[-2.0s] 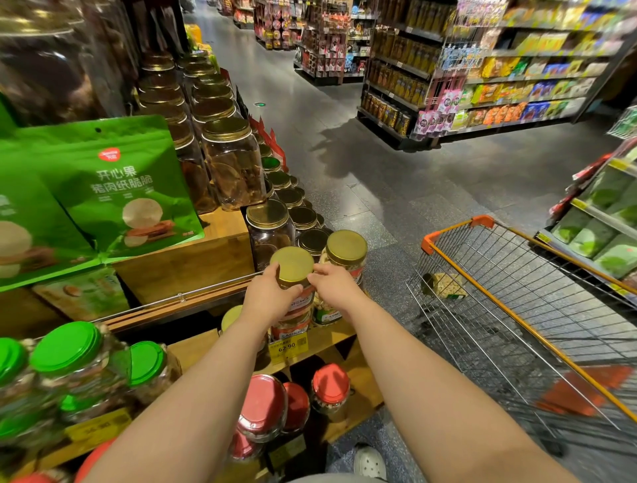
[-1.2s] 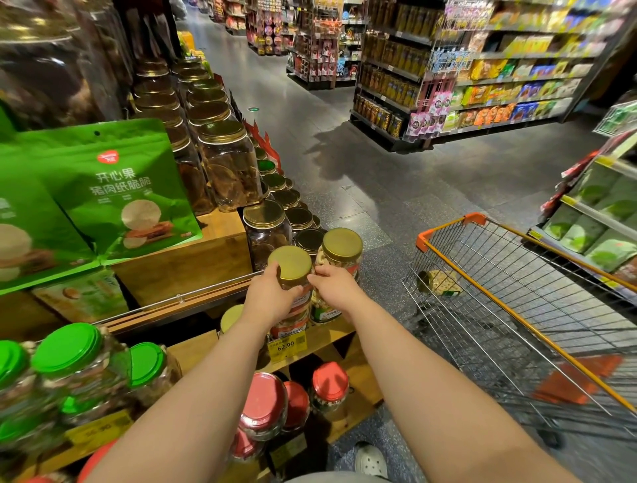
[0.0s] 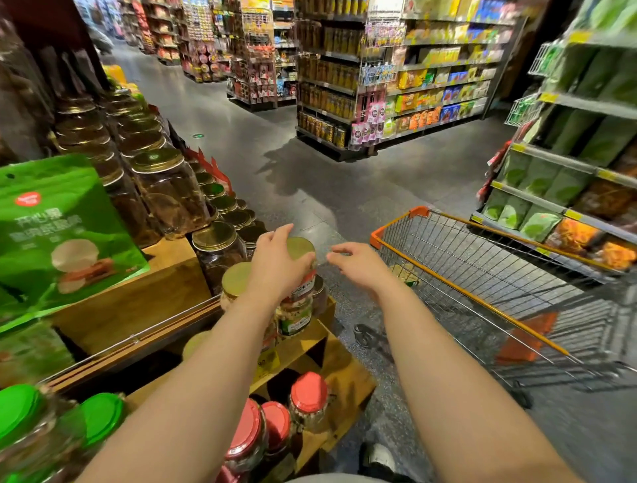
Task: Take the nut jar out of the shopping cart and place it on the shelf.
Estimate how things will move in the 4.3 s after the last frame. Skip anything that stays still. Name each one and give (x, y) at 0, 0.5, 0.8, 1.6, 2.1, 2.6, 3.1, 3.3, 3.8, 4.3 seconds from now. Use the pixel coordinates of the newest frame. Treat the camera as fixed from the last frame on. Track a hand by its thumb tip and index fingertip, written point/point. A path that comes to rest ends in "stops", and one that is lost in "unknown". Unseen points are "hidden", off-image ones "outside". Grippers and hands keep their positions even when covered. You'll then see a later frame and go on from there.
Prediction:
gold-lid cashew jar with green label: (404, 275) (404, 275) (404, 275) (404, 275) (403, 276) (392, 288) (395, 287) (404, 282) (420, 260) (418, 232)
left hand: (313, 250)/(290, 221) (386, 240)/(367, 216) (419, 218)/(398, 202) (445, 230)/(420, 233) (416, 255)/(399, 260) (398, 265)/(388, 278) (401, 267)/(388, 277) (406, 258)/(397, 270) (419, 234)/(408, 240) (419, 200)/(402, 206)
right hand: (325, 255)/(329, 249) (401, 240)/(402, 237) (434, 213)/(432, 213) (460, 235)/(458, 238) (442, 265)/(442, 267) (420, 275)/(422, 274) (419, 267)/(419, 269) (429, 261)/(429, 263) (447, 238)/(450, 240) (445, 217)/(451, 222)

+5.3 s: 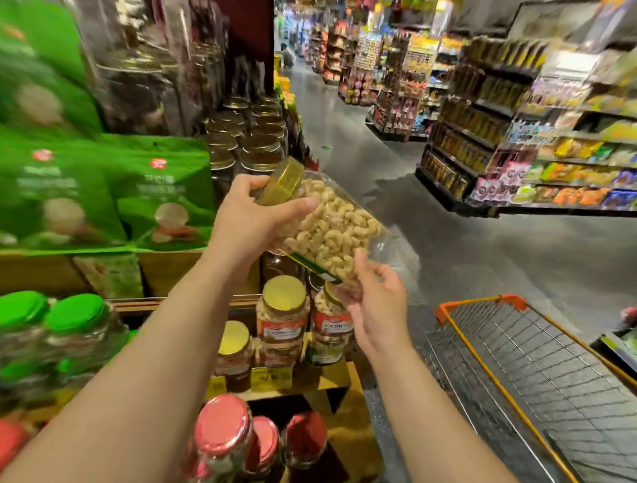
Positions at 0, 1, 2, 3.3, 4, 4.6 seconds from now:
gold-lid cashew jar with green label: (323, 227) (232, 289) (189, 291) (220, 307) (218, 306) (212, 311)
left hand: (317, 201)/(275, 181) (197, 254)/(180, 236) (197, 276)/(175, 257) (233, 311)/(209, 283) (233, 309)/(206, 282) (221, 315)/(183, 283)
right hand: (356, 255)/(353, 263) (215, 321)/(234, 254) (187, 300)/(215, 261) (225, 318)/(243, 287) (218, 322)/(246, 279) (219, 344)/(246, 295)

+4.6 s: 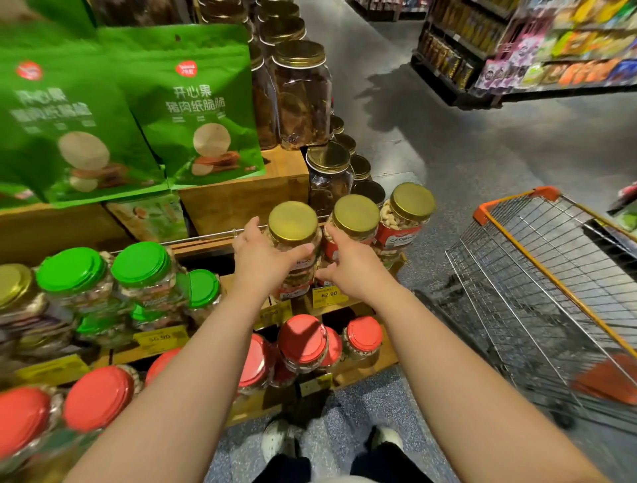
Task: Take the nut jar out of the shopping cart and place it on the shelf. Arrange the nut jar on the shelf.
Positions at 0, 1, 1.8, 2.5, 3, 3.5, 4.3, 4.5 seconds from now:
red-lid pistachio jar with green label: (361, 341) (361, 341) (361, 341) (363, 343) (364, 346) (363, 347) (364, 367) (364, 367)
left hand: (312, 245)/(254, 217) (414, 398)/(354, 374) (374, 384)/(346, 359) (375, 368)/(341, 341) (385, 377)/(352, 343) (381, 378)/(352, 348) (323, 386)/(309, 360) (324, 388)/(309, 356)
right hand: (317, 273)/(328, 221) (429, 375)/(423, 337) (378, 355)/(379, 336) (373, 347)/(379, 326) (373, 342)/(378, 323) (373, 340)/(376, 323) (344, 365)/(346, 345) (337, 358)/(344, 334)

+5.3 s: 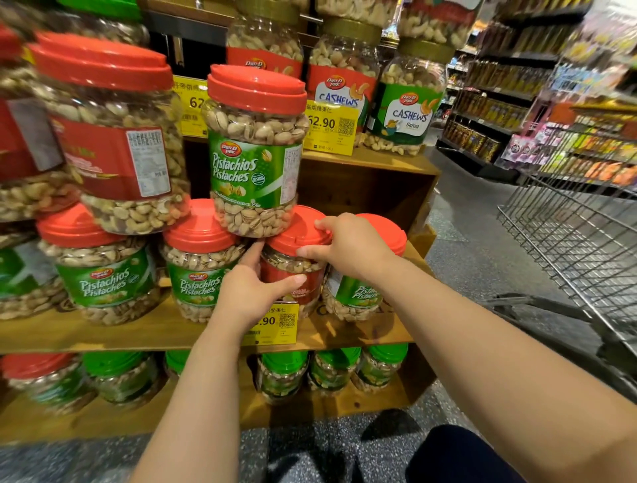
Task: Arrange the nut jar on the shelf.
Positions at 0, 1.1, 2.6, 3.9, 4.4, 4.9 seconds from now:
red-lid nut mix jar with red label: (117, 139) (117, 139) (117, 139) (117, 139) (128, 145) (141, 146)
left hand: (302, 279)/(266, 239) (237, 221)/(206, 215) (176, 259)/(138, 251) (122, 218)/(61, 181) (146, 188)/(61, 134) (156, 194)/(74, 140)
right hand: (297, 251)/(317, 225) (291, 221)/(308, 226) (220, 283)/(247, 253) (184, 236)/(207, 210) (35, 47)/outside (76, 84)/(79, 34)

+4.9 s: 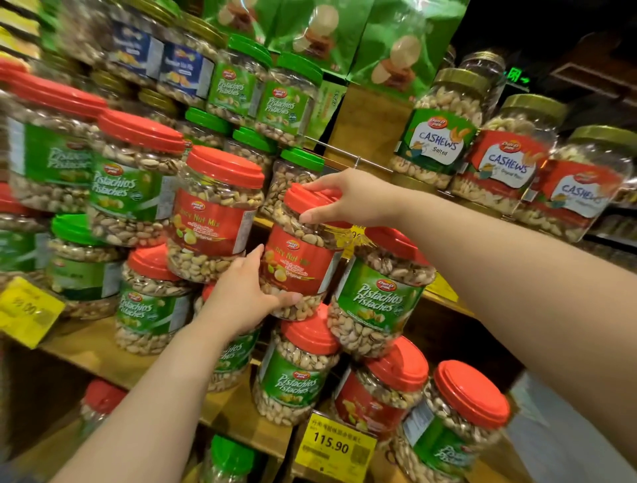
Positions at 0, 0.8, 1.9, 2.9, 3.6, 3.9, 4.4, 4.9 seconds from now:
red-lid pistachio jar with green label: (229, 344) (229, 344) (229, 344) (229, 344) (229, 344) (227, 322) (224, 323) (222, 325)
left hand: (304, 294)/(260, 239) (239, 300)/(202, 255) (235, 242)/(171, 189) (205, 251)/(189, 205) (218, 349)/(191, 301) (218, 370)/(207, 301) (213, 369)/(204, 302) (224, 357)/(204, 304)
right hand: (300, 216)/(304, 185) (293, 209)/(306, 185) (291, 182)/(310, 192) (197, 167)/(218, 145) (228, 336)/(259, 334) (220, 315)/(268, 319) (222, 321)/(268, 311) (223, 316)/(266, 317)

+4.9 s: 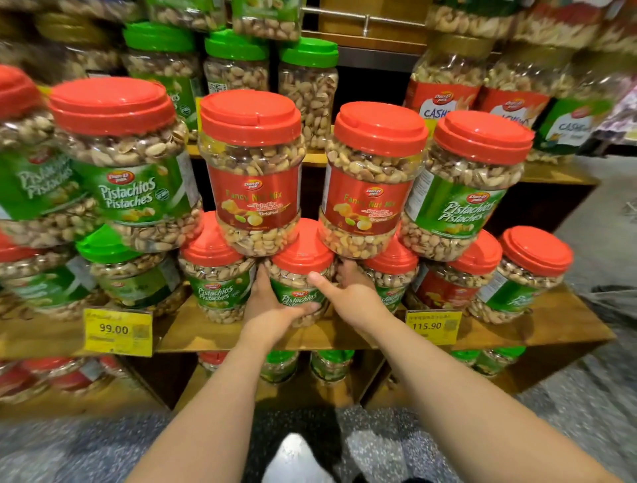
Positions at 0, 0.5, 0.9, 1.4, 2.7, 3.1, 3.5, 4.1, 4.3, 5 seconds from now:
left hand: (325, 305)/(268, 261) (312, 308)/(267, 264) (285, 326)/(246, 293) (237, 280)/(187, 240) (123, 218)/(86, 193) (144, 230)/(92, 164) (138, 230)/(84, 163) (169, 323)/(166, 290) (219, 308)/(195, 267) (217, 304)/(207, 264)
right hand: (308, 273)/(335, 252) (303, 272)/(337, 253) (307, 298)/(343, 271) (272, 267)/(301, 240) (187, 215)/(199, 197) (141, 185)/(190, 163) (156, 193)/(190, 170) (242, 277)/(256, 277) (241, 265)/(258, 257) (233, 268)/(249, 267)

